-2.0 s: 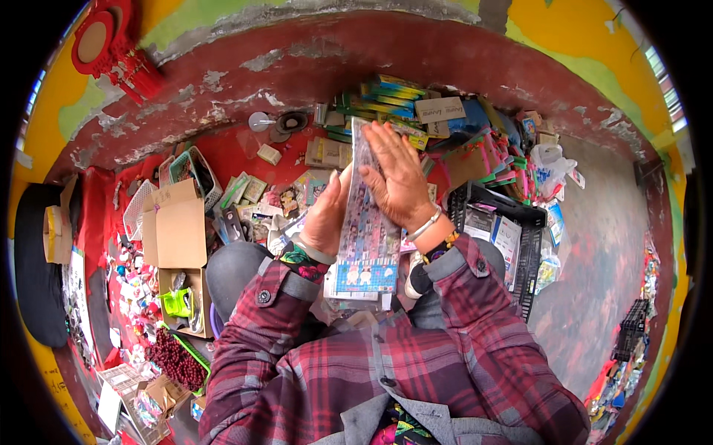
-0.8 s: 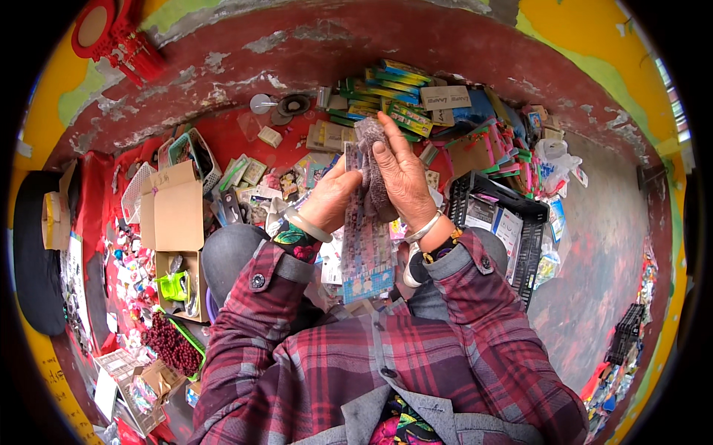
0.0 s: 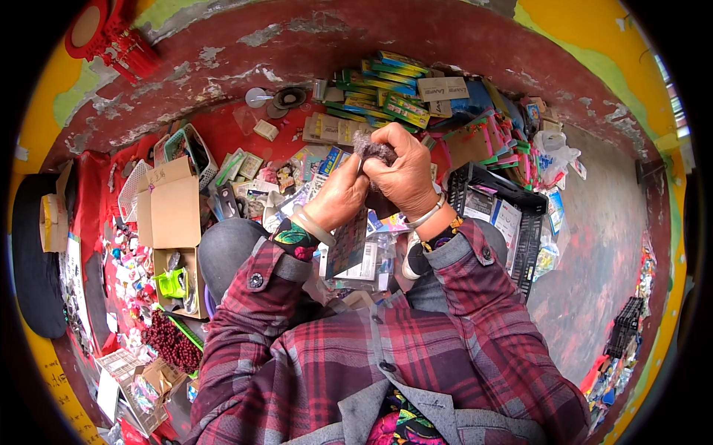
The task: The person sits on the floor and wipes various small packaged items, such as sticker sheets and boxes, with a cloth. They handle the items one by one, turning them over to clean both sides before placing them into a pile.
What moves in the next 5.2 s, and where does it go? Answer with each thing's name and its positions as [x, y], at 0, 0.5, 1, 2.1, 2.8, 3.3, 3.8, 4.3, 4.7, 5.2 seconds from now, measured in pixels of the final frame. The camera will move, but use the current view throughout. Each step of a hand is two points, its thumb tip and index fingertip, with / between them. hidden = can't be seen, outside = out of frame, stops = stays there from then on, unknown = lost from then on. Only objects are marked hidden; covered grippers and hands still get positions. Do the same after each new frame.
pink and blue packaged sticker sheet: [350, 228] [349, 233] [347, 230] [362, 209] [362, 210] [365, 209] [352, 211] [360, 230] [359, 227] [357, 235]
gray-purple wiping cloth: [377, 161] [383, 177] [388, 175] [400, 153] [391, 134] [395, 160] [414, 159] [355, 161] [353, 154] [366, 171]
left hand: [365, 175]/[374, 161] [365, 180]/[378, 150] [364, 175]/[377, 150] [352, 141]/[370, 130] [353, 166]/[368, 128] [353, 167]/[362, 122] [340, 163]/[341, 125] [356, 158]/[338, 120] [353, 154]/[335, 117] [363, 164]/[365, 130]
right hand: [372, 156]/[376, 143] [380, 148]/[384, 140] [395, 138]/[394, 127] [408, 115]/[403, 104] [383, 136]/[392, 114] [400, 128]/[395, 112] [413, 128]/[409, 121] [363, 159]/[350, 124] [357, 158]/[356, 123] [362, 145]/[362, 129]

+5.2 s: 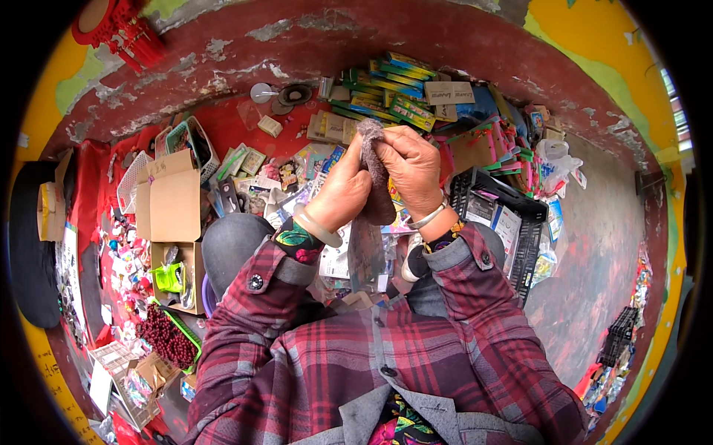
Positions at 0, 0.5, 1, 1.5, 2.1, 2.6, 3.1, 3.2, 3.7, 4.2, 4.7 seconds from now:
pink and blue packaged sticker sheet: [363, 236] [356, 234] [381, 185] [385, 194] [391, 204] [385, 225] [384, 162] [399, 190] [326, 230] [330, 206] [369, 188]
gray-purple wiping cloth: [375, 172] [377, 170] [406, 165] [390, 148] [373, 175] [382, 187] [530, 96] [539, 109] [466, 153] [384, 166] [400, 178]
left hand: [373, 165]/[376, 131] [373, 167]/[370, 130] [365, 155]/[365, 128] [362, 178]/[361, 167] [362, 194]/[361, 182] [366, 202]/[362, 194] [307, 176]/[313, 169] [291, 185]/[305, 176] [243, 175]/[253, 188] [281, 128]/[291, 147] [340, 121]/[361, 119]
right hand: [373, 146]/[374, 130] [374, 157]/[380, 151] [408, 151]/[397, 143] [399, 157]/[389, 150] [389, 185]/[374, 172] [390, 201]/[385, 186] [591, 170]/[585, 134] [585, 166]/[576, 130] [512, 125]/[481, 111] [393, 117]/[368, 116] [395, 131]/[389, 127]

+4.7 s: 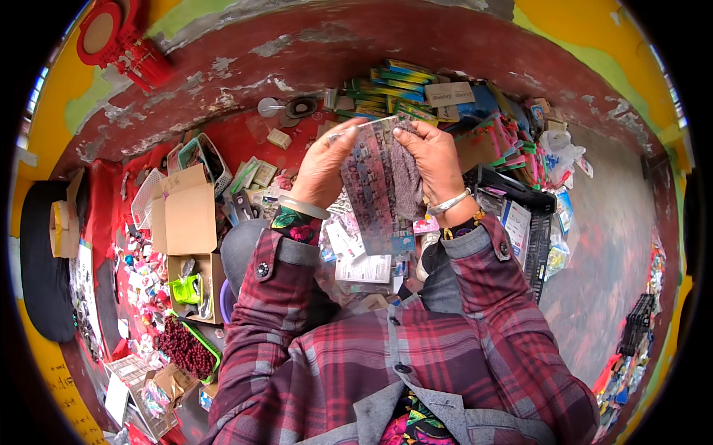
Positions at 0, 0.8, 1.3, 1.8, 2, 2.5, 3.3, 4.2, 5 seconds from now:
pink and blue packaged sticker sheet: [377, 187] [375, 197] [369, 192] [334, 157] [316, 154] [336, 134] [322, 129] [389, 170] [370, 150]
gray-purple wiping cloth: [405, 176] [396, 144] [387, 168] [384, 188] [392, 200] [399, 185] [454, 126] [389, 145] [348, 192]
left hand: [346, 126]/[365, 122] [366, 146]/[376, 149] [348, 134]/[360, 136] [272, 112]/[288, 105] [243, 116]/[256, 109] [319, 120]/[343, 111] [297, 121]/[322, 109] [361, 145]/[398, 140] [315, 135]/[364, 128]
right hand: [397, 132]/[391, 128] [394, 120]/[403, 140] [388, 130]/[372, 129] [370, 166]/[369, 172] [377, 179]/[372, 182] [392, 153]/[384, 157] [491, 100]/[471, 96] [390, 129]/[398, 98] [343, 190]/[341, 147]

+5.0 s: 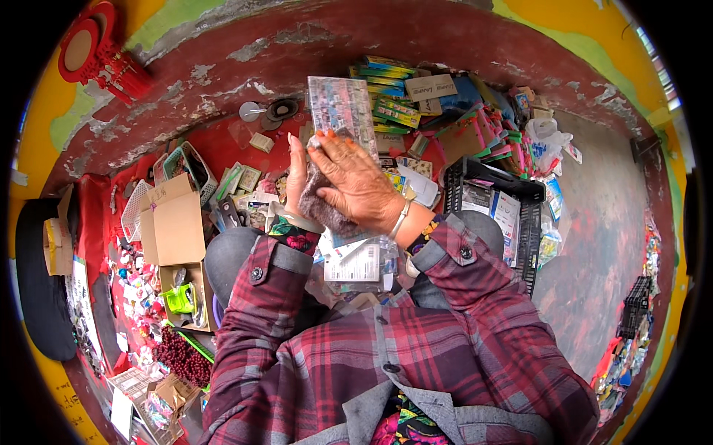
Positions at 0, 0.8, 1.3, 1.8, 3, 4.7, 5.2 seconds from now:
pink and blue packaged sticker sheet: [344, 150] [336, 157] [313, 135] [327, 148] [325, 163] [354, 188] [281, 153]
gray-purple wiping cloth: [324, 195] [347, 158] [384, 139] [363, 170] [321, 191] [360, 140] [371, 171]
left hand: [287, 139]/[338, 128] [315, 143]/[342, 134] [286, 130]/[302, 114] [304, 134]/[311, 128] [274, 134]/[332, 113] [330, 156]/[359, 145] [260, 151]/[276, 101]
right hand: [319, 193]/[314, 149] [350, 140]/[355, 108] [392, 123]/[367, 116] [355, 162]/[348, 155] [318, 211]/[311, 169] [360, 129]/[366, 111] [368, 146]/[348, 153]

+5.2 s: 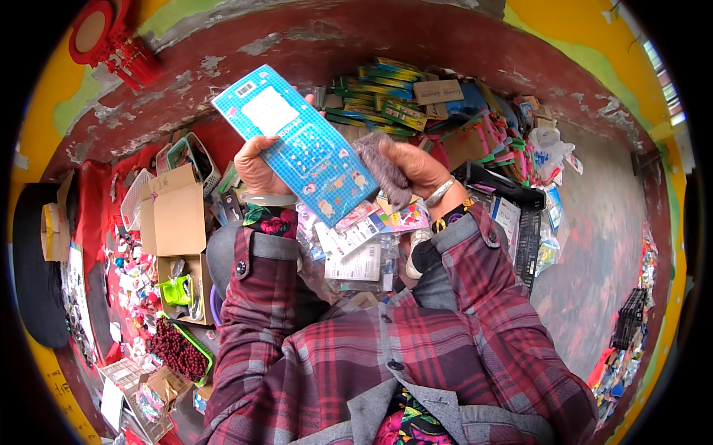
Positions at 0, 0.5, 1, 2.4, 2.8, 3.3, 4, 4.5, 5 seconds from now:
pink and blue packaged sticker sheet: [296, 145] [307, 137] [321, 129] [332, 133] [312, 149] [319, 152] [327, 127] [335, 122] [330, 128]
gray-purple wiping cloth: [383, 169] [391, 179] [396, 167] [393, 125] [378, 144] [363, 171] [395, 169] [393, 175] [389, 174]
left hand: [277, 140]/[294, 93] [275, 121]/[286, 97] [335, 148]/[348, 115] [317, 124]/[346, 113] [292, 134]/[311, 128] [307, 127]/[335, 129] [309, 124]/[331, 113] [307, 126]/[336, 108] [332, 132]/[347, 123]
right hand: [382, 144]/[361, 150] [382, 174]/[373, 161] [389, 156]/[383, 147] [391, 130]/[391, 126] [385, 150]/[379, 128] [364, 174]/[360, 154] [395, 142]/[387, 140] [387, 146]/[379, 150] [391, 147]/[383, 148]

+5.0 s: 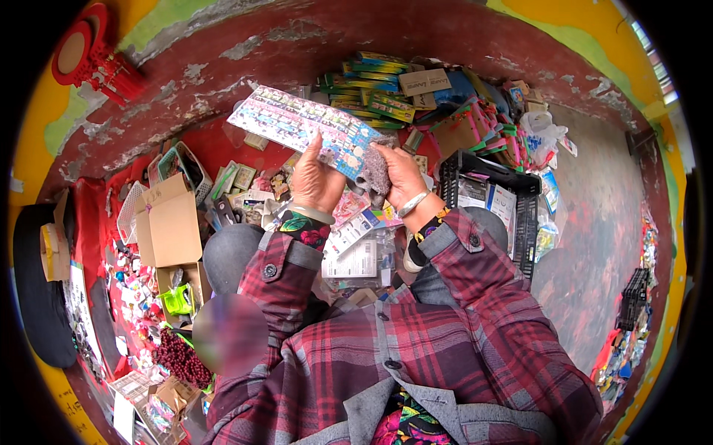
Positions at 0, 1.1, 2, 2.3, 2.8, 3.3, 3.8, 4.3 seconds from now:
pink and blue packaged sticker sheet: [312, 128] [322, 115] [299, 116] [304, 116] [336, 121] [382, 153] [364, 178] [368, 175]
gray-purple wiping cloth: [375, 169] [370, 128] [403, 132] [331, 166] [375, 130] [414, 137] [377, 145] [388, 139]
left hand: [313, 132]/[329, 121] [327, 136]/[357, 125] [303, 130]/[322, 118] [306, 134]/[330, 126] [339, 141]/[366, 136] [369, 183]/[380, 185] [332, 135]/[352, 131] [331, 133]/[356, 130]
right hand: [376, 142]/[368, 144] [364, 134]/[368, 111] [423, 112]/[407, 109] [335, 173]/[334, 147] [370, 130]/[373, 117] [408, 114]/[399, 105] [376, 133]/[372, 129] [400, 116]/[389, 117]

